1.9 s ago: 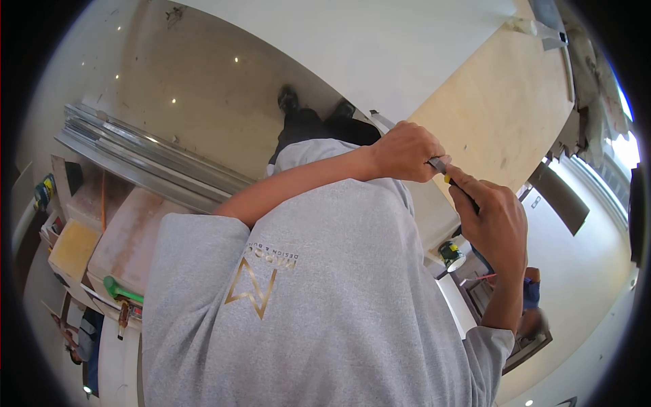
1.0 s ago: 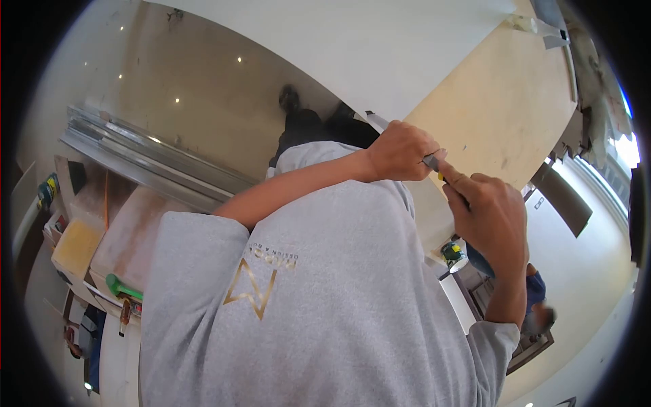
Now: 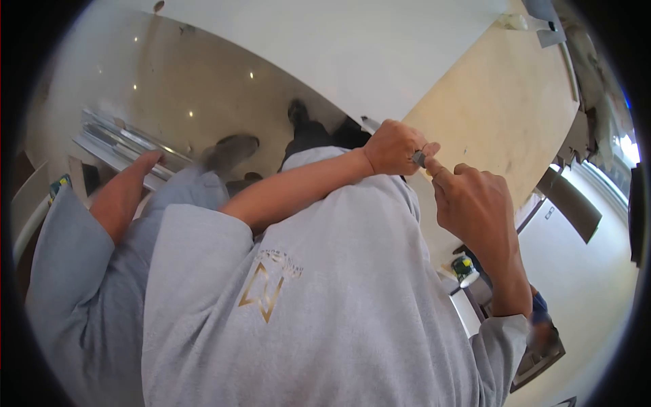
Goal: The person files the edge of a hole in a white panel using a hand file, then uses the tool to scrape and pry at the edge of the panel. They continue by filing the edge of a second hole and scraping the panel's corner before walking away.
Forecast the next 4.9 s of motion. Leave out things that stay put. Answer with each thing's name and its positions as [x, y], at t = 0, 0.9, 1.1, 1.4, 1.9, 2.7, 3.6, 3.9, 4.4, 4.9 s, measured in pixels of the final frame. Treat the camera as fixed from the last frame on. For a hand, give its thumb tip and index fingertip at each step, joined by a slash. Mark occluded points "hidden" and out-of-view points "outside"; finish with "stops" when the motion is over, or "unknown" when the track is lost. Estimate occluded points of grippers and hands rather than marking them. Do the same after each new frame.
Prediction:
hand file with black and yellow handle: [419, 159] [416, 166] [418, 165] [415, 173] [414, 176] [411, 170] [414, 166] stops
left hand: [433, 149]/[414, 154] [423, 157]/[410, 160] [425, 153]/[418, 158] [416, 169]/[416, 170] [410, 183]/[398, 172] [402, 179]/[393, 167] [404, 172]/[397, 165] stops
right hand: [450, 194]/[435, 158] [431, 192]/[427, 175] [435, 183]/[434, 164] [434, 201]/[425, 175] [431, 195]/[419, 177] [426, 181]/[416, 170] [428, 177]/[419, 163] [425, 177]/[417, 161] [423, 172]/[414, 158] [428, 174]/[418, 161]

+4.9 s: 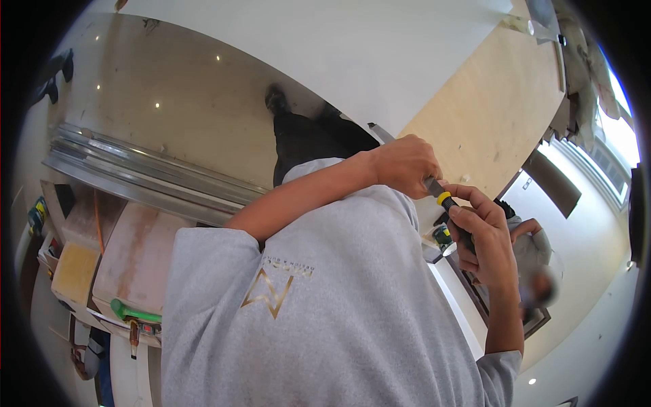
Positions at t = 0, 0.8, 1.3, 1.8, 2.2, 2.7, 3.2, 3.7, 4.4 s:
hand file with black and yellow handle: [434, 186] [444, 177] [438, 180] [434, 178] [433, 175] [437, 175] [431, 170] [433, 175] [436, 170]
left hand: [421, 185]/[415, 178] [430, 176]/[424, 172] [432, 181]/[417, 175] [424, 176]/[420, 172] [443, 172]/[421, 171] [443, 170]/[431, 172] [445, 162]/[423, 164] [432, 176]/[423, 175] [435, 167]/[428, 168]
right hand: [456, 209]/[442, 189] [471, 194]/[455, 177] [465, 197]/[451, 183] [457, 200]/[449, 182] [452, 209]/[451, 182] [456, 207]/[453, 182] [451, 200]/[447, 175] [453, 208]/[451, 178] [457, 202]/[454, 180]

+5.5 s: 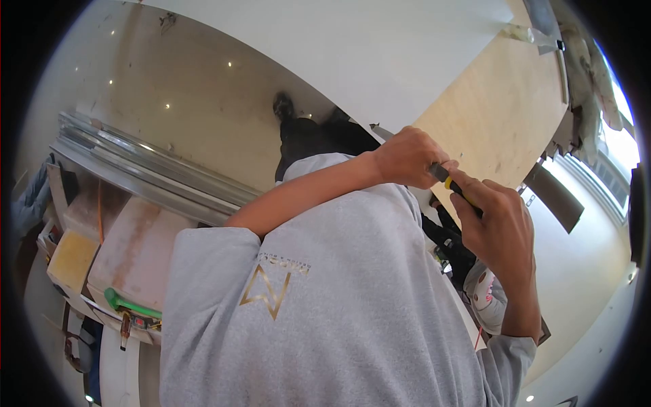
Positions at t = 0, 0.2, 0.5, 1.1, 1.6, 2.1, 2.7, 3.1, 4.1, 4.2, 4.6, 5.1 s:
hand file with black and yellow handle: [438, 171] [439, 168] [440, 163] [436, 163] [432, 163] [431, 160] [437, 162] [435, 160] [436, 160] [440, 171] [469, 174] [456, 164]
left hand: [446, 167]/[433, 171] [446, 164]/[431, 167] [442, 161]/[433, 163] [441, 156]/[431, 162] [443, 161]/[430, 164] [444, 150]/[427, 156] [447, 156]/[429, 159] [445, 157]/[428, 160] [438, 165]/[434, 163] [442, 177]/[437, 170] [367, 141]/[377, 120] [364, 167]/[371, 155]
right hand: [461, 201]/[457, 179] [462, 196]/[458, 176] [462, 189]/[459, 170] [460, 191]/[455, 170] [452, 191]/[449, 167] [453, 186]/[449, 163] [459, 186]/[456, 164] [457, 185]/[452, 164] [462, 191]/[460, 175] [464, 200]/[463, 182] [485, 218]/[489, 204] [452, 203]/[448, 192]

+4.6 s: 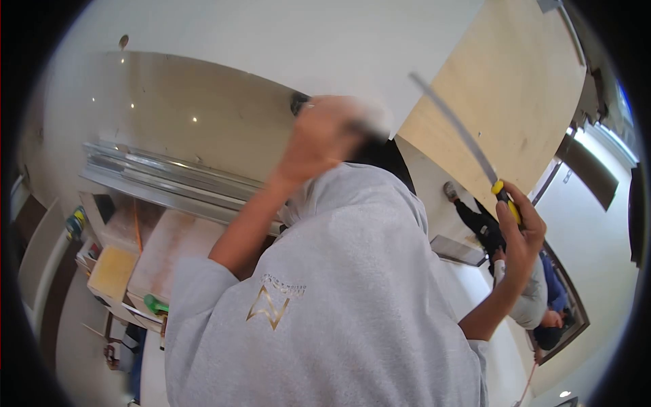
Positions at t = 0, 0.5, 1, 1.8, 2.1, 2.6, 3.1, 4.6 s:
hand file with black and yellow handle: [478, 155] [463, 144] [483, 150] [492, 141] [458, 143] [439, 188] [439, 225] [403, 186]
left hand: [358, 134]/[363, 110] [364, 161]/[370, 148] [390, 216]/[388, 207] outside/[545, 406] outside outside [434, 248]/[443, 221] [402, 202]/[396, 186]
right hand: [500, 205]/[504, 188] [465, 189]/[460, 177] [484, 180]/[479, 183] [473, 173]/[470, 179] [435, 183]/[430, 188] [423, 231]/[425, 224] [441, 254]/[455, 237] [418, 229]/[421, 188]

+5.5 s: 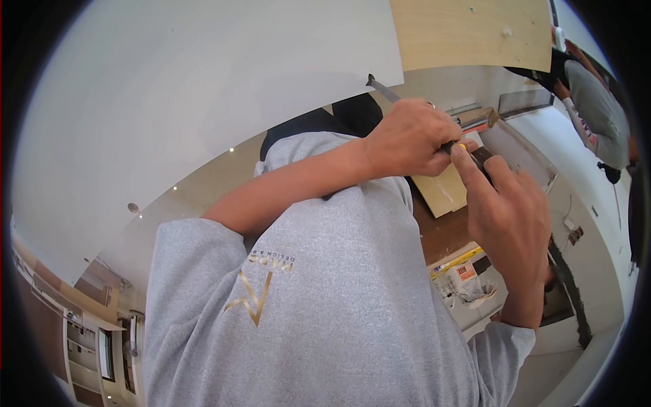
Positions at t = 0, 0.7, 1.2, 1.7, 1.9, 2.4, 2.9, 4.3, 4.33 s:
left hand: [454, 151]/[443, 147] [465, 138]/[433, 143] [469, 136]/[436, 140] [464, 132]/[433, 136] [459, 136]/[429, 141] [456, 144]/[442, 145] [463, 143]/[430, 146] [470, 144]/[435, 147] [469, 143]/[435, 147]
right hand: [483, 187]/[465, 151] [477, 183]/[464, 148] [482, 178]/[457, 139] [478, 176]/[465, 138] [474, 185]/[459, 145] [472, 186]/[456, 145] [470, 189]/[462, 153] stops

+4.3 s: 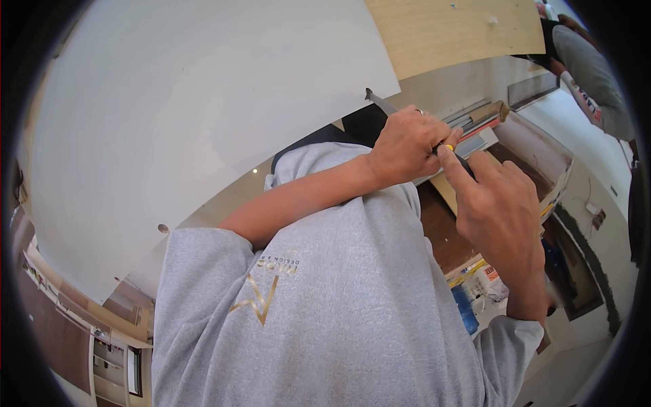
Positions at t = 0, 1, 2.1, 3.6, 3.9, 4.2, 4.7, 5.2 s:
hand file with black and yellow handle: [436, 149] [430, 149] [428, 146] [454, 168] [509, 196] [497, 231] [449, 230] [445, 228]
left hand: [462, 138]/[430, 147] [453, 141]/[419, 148] [452, 143]/[421, 146] [359, 88]/[378, 55] [328, 88]/[347, 70] [276, 85]/[281, 59] [294, 90]/[257, 53] [290, 70]/[239, 24]
right hand: [464, 185]/[452, 152] [456, 180]/[440, 147] [459, 183]/[445, 148] [444, 207]/[452, 187] [483, 230]/[500, 208] [468, 253]/[472, 242] [430, 248]/[429, 239] [425, 245]/[425, 234]

